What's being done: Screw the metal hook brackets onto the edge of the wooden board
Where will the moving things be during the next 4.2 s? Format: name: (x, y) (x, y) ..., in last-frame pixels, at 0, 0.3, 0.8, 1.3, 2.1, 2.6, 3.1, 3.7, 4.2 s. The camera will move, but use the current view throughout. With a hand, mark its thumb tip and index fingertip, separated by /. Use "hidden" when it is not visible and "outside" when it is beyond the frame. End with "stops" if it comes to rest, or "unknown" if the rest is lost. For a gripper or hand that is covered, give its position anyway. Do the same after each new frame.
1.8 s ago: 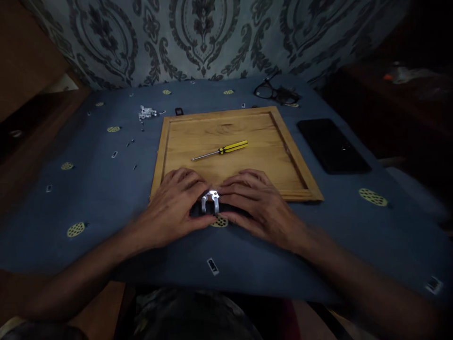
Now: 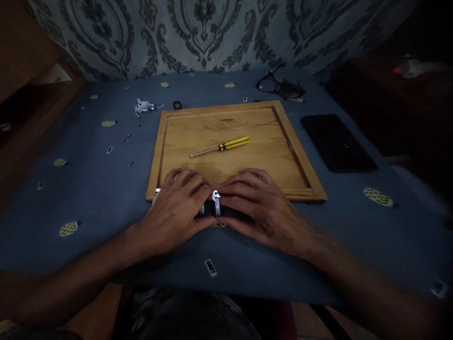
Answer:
right hand: (218, 216)/(215, 204) (220, 216)/(214, 205) (223, 213)/(217, 201) (221, 211)/(220, 201) (222, 209)/(221, 200) (221, 209)/(219, 201) (223, 206)/(221, 205) (220, 211)/(218, 210) (221, 212)/(219, 208)

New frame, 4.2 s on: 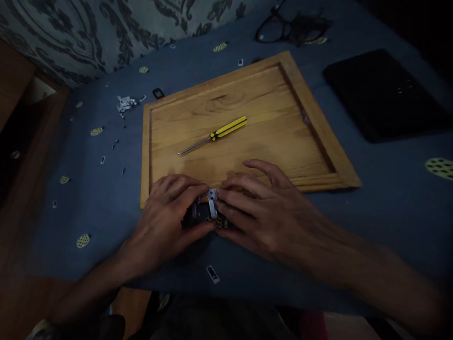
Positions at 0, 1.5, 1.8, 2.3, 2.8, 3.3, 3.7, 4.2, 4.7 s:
left hand: (213, 216)/(210, 192) (210, 217)/(197, 187) (200, 214)/(190, 192) (219, 216)/(210, 196) (217, 215)/(210, 197) (220, 216)/(209, 196) (223, 217)/(212, 195) stops
right hand: (214, 219)/(215, 212) (215, 225)/(213, 219) (216, 224)/(211, 220) (215, 228)/(214, 220) (216, 224)/(211, 211) (215, 221)/(211, 211) stops

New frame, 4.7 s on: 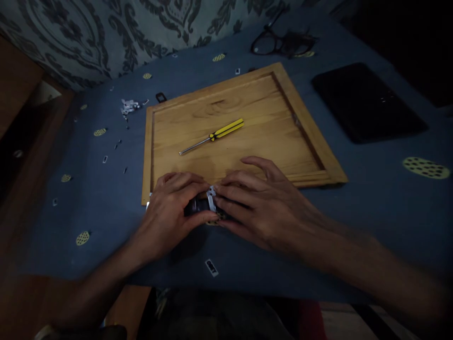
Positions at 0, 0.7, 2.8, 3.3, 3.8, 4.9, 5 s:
left hand: (223, 210)/(212, 191) (221, 212)/(211, 189) (106, 177)/(115, 169) (125, 148)/(121, 142) (126, 154)/(120, 148) (111, 151)/(115, 150) (125, 151)/(130, 148)

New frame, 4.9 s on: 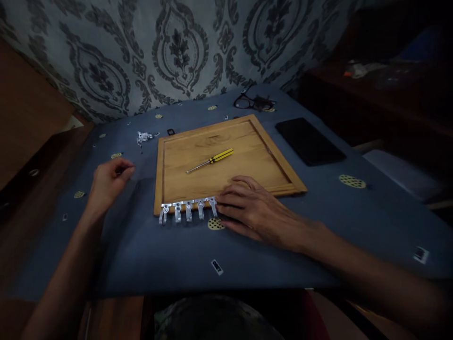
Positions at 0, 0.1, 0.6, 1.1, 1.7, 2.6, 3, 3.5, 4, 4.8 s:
small screw: (134, 167) (149, 164) (211, 189) (214, 195) (214, 197) (216, 199) (216, 198) hidden hidden hidden
left hand: (131, 170)/(133, 169) (146, 169)/(149, 167) (211, 192)/(209, 191) (209, 195)/(212, 199) (211, 195)/(214, 201) (216, 194)/(205, 207) (215, 195)/(211, 203) (223, 224)/(212, 199) (221, 216)/(212, 203) (220, 220)/(210, 205)
right hand: (219, 219)/(215, 214) (219, 219)/(216, 214) (219, 219)/(215, 214) (220, 219)/(216, 213) (219, 220)/(215, 213) (219, 219)/(215, 213) (219, 220)/(215, 213) (219, 221)/(217, 214) (220, 217)/(216, 214) (224, 206)/(208, 198)

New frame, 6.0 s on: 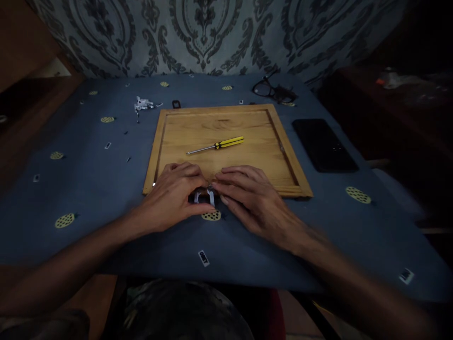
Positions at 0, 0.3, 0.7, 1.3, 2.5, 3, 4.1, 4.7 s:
yellow and black screwdriver: (217, 145) (217, 145) (217, 145) (217, 145) (217, 145) (217, 146) (255, 163) (244, 170)
right hand: (223, 199)/(205, 187) (222, 199)/(206, 190) (222, 199)/(208, 190) (221, 198)/(207, 188) (231, 186)/(217, 177) (234, 150)/(224, 139) (282, 126)/(275, 141) (267, 142)/(266, 150)

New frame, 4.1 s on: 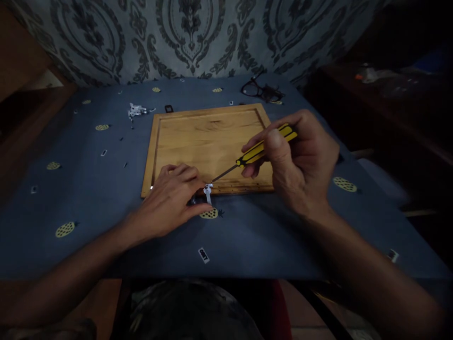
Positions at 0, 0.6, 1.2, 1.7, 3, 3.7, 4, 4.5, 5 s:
yellow and black screwdriver: (242, 161) (232, 168) (223, 176) (213, 167) (206, 164) stops
right hand: (262, 127)/(260, 140) (249, 142)/(252, 149) (223, 168)/(228, 162) (201, 172)/(211, 156) (195, 172)/(195, 150) (193, 175)/(201, 160) (195, 172)/(198, 165) (198, 172)/(190, 153) (196, 172)/(199, 159)

